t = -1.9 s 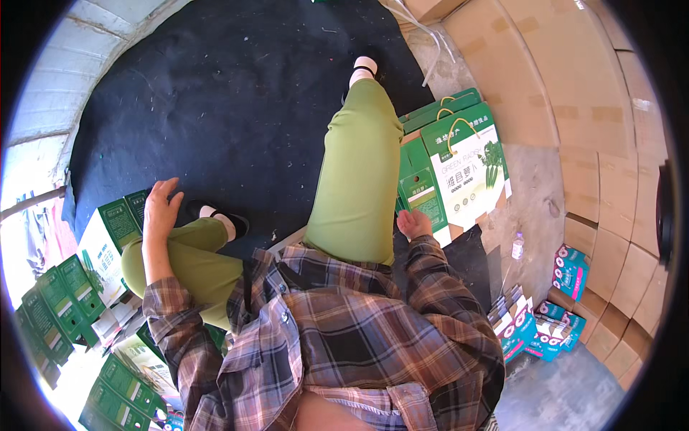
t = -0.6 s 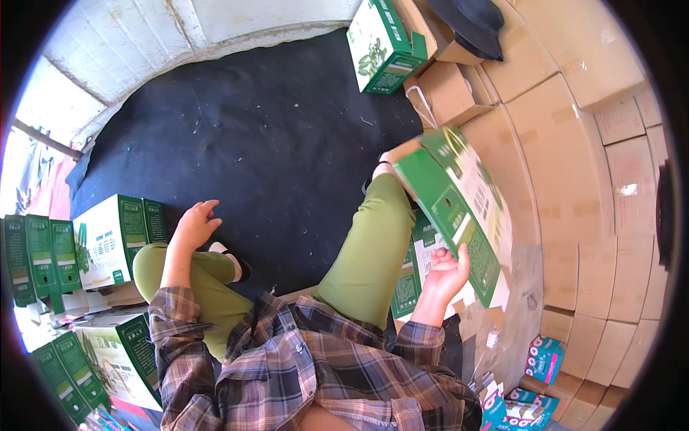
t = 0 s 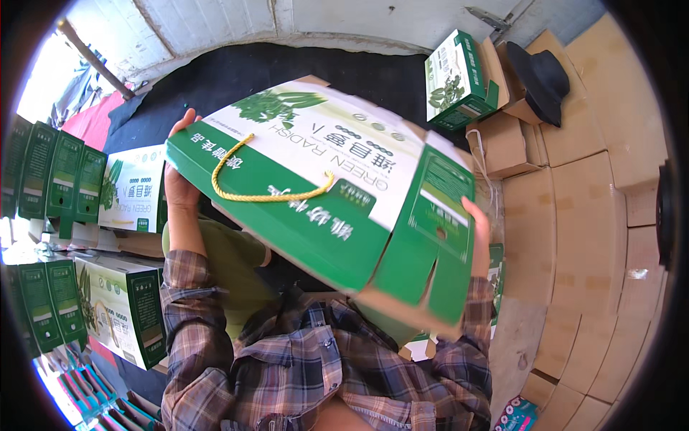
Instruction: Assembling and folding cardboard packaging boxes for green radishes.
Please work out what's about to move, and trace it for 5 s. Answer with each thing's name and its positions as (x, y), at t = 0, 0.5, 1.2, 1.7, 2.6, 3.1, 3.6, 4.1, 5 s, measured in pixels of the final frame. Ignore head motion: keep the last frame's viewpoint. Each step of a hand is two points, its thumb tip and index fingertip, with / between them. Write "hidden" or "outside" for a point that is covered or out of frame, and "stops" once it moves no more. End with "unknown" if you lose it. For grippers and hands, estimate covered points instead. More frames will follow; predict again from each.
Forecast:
green and white radish gift box: (328, 194) (341, 176) (346, 178) (334, 186) (285, 227) (341, 162) (324, 180) (333, 190) (336, 198)
left hand: (187, 142)/(185, 115) (229, 147)/(234, 146) (257, 163)/(261, 158) (250, 150)/(257, 149) (195, 195)/(205, 185) (197, 190)/(198, 163) (206, 136)/(206, 136) (251, 170)/(249, 158) (269, 179)/(269, 146)
right hand: (469, 198)/(449, 191) (452, 170)/(438, 173) (448, 159)/(444, 157) (434, 170)/(428, 167) (374, 218)/(362, 227) (414, 180)/(413, 170) (415, 202)/(413, 187) (425, 185)/(452, 176) (410, 179)/(445, 158)

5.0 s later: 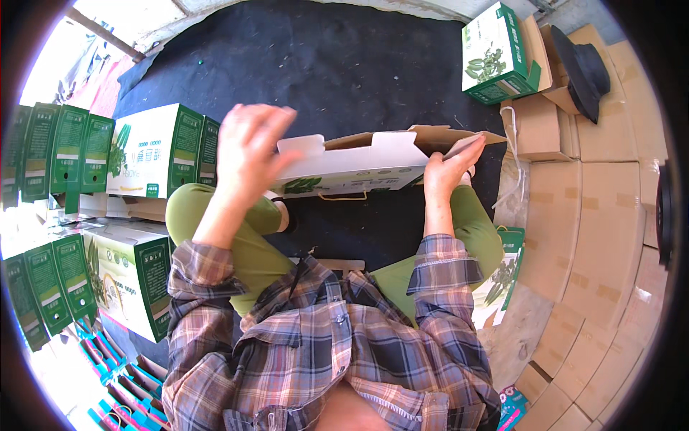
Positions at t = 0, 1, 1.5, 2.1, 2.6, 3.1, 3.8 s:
green and white radish gift box: (361, 164) (353, 144) (346, 157) (337, 159) (333, 163) (336, 157) (339, 156)
left hand: (289, 143)/(291, 106) (255, 90)/(260, 87) (269, 165)/(284, 152) (279, 183)/(282, 156) (276, 185)/(273, 156) (292, 192)/(283, 158) (306, 191)/(302, 162)
right hand: (443, 152)/(483, 134) (453, 177)/(464, 140) (448, 182)/(459, 148) (423, 174)/(423, 149) (412, 181)/(411, 160) (411, 174)/(410, 157) (396, 192)/(396, 164)

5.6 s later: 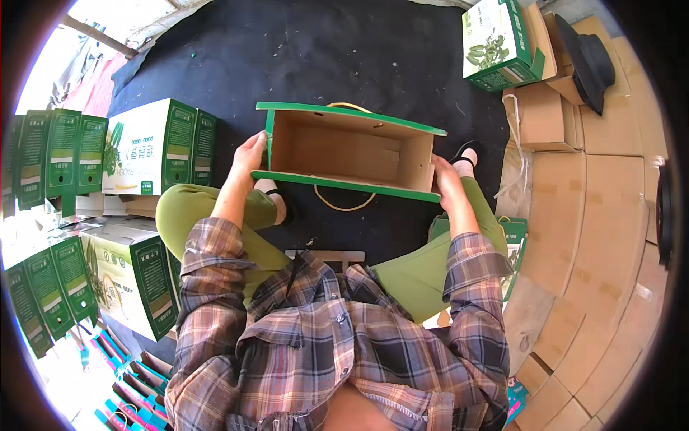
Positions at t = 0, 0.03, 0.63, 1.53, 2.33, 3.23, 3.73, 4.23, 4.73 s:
green and white radish gift box: (350, 151) (347, 151) (346, 155) (348, 154) (347, 146) (301, 82) (129, 112) (121, 150) (130, 144)
left hand: (261, 132)/(266, 132) (261, 132)/(265, 131) (278, 149)/(273, 130) (293, 167)/(291, 140) (303, 181)/(304, 136) (283, 122)/(251, 100) (106, 148)/(115, 142) (104, 184)/(113, 173) (104, 181)/(119, 171)
right hand: (428, 153)/(419, 152) (429, 152)/(419, 151) (430, 148)/(425, 142) (402, 188)/(405, 148) (403, 183)/(403, 146) (467, 165)/(470, 141) (465, 176)/(470, 158) (463, 178)/(466, 161) (464, 186)/(469, 167)

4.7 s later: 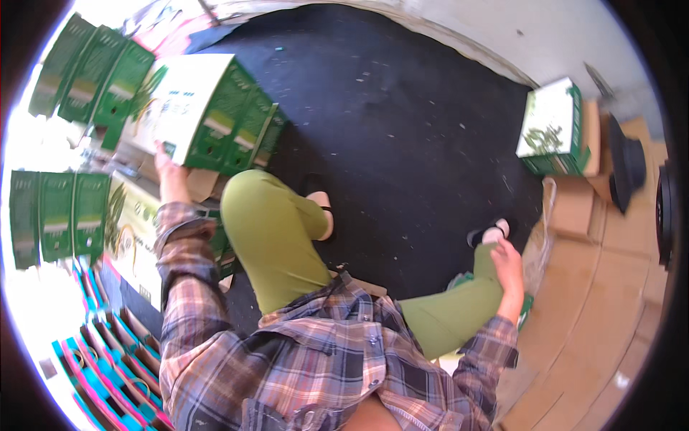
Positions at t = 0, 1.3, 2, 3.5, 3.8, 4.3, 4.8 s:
green and white radish gift box: (521, 307) (521, 307) (516, 347) (423, 151) (425, 176) (435, 182) (433, 168)
left hand: (157, 137)/(174, 134) (316, 180)/(326, 161) (333, 187)/(344, 168) (286, 74)/(303, 75) (334, 116)/(335, 103) (351, 151)/(363, 143) (326, 122)/(329, 114)
right hand: (493, 251)/(500, 236) (420, 318)/(417, 315) (472, 350)/(467, 344) (513, 198)/(524, 186) (505, 196)/(520, 188) (492, 185)/(542, 189) (508, 222)/(530, 193)

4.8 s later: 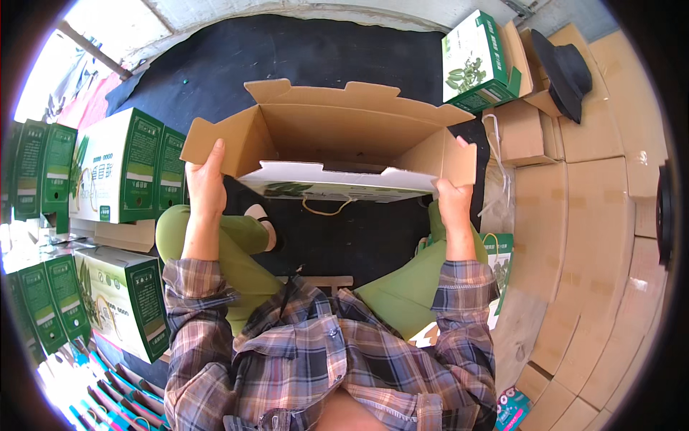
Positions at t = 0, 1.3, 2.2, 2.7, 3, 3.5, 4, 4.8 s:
green and white radish gift box: (339, 145) (334, 160) (337, 158) (337, 157) (337, 159) (336, 171) (335, 184) (334, 169)
left hand: (221, 139)/(223, 130) (273, 182)/(271, 147) (282, 184)/(267, 132) (298, 190)/(293, 153) (299, 192)/(294, 161) (254, 146)/(240, 123) (243, 152)/(252, 147) (246, 152)/(258, 163)
right hand: (446, 174)/(460, 136) (438, 191)/(436, 149) (417, 167)/(410, 154) (392, 196)/(396, 157) (391, 197)/(393, 169) (435, 160)/(437, 145) (423, 169)/(410, 170) (417, 184)/(410, 182)

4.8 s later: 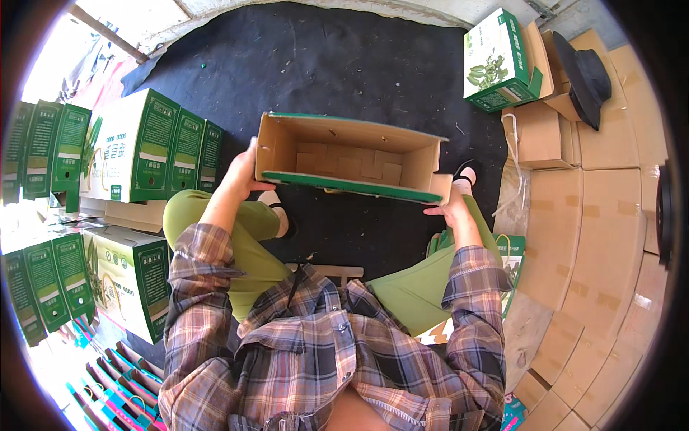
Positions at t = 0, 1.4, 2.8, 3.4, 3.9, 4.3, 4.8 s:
green and white radish gift box: (350, 158) (354, 150) (357, 148) (357, 146) (354, 146) (331, 99) (76, 199)
left hand: (261, 136)/(274, 148) (265, 140)/(278, 103) (299, 165)/(305, 133) (302, 168)/(313, 133) (325, 184)/(328, 149) (303, 139)/(275, 106) (61, 283)/(63, 261)
right hand: (433, 178)/(426, 176) (426, 180)/(435, 148) (404, 193)/(407, 153) (404, 190)/(405, 150) (410, 185)/(415, 145) (457, 149)/(464, 134) (443, 144)/(444, 130)

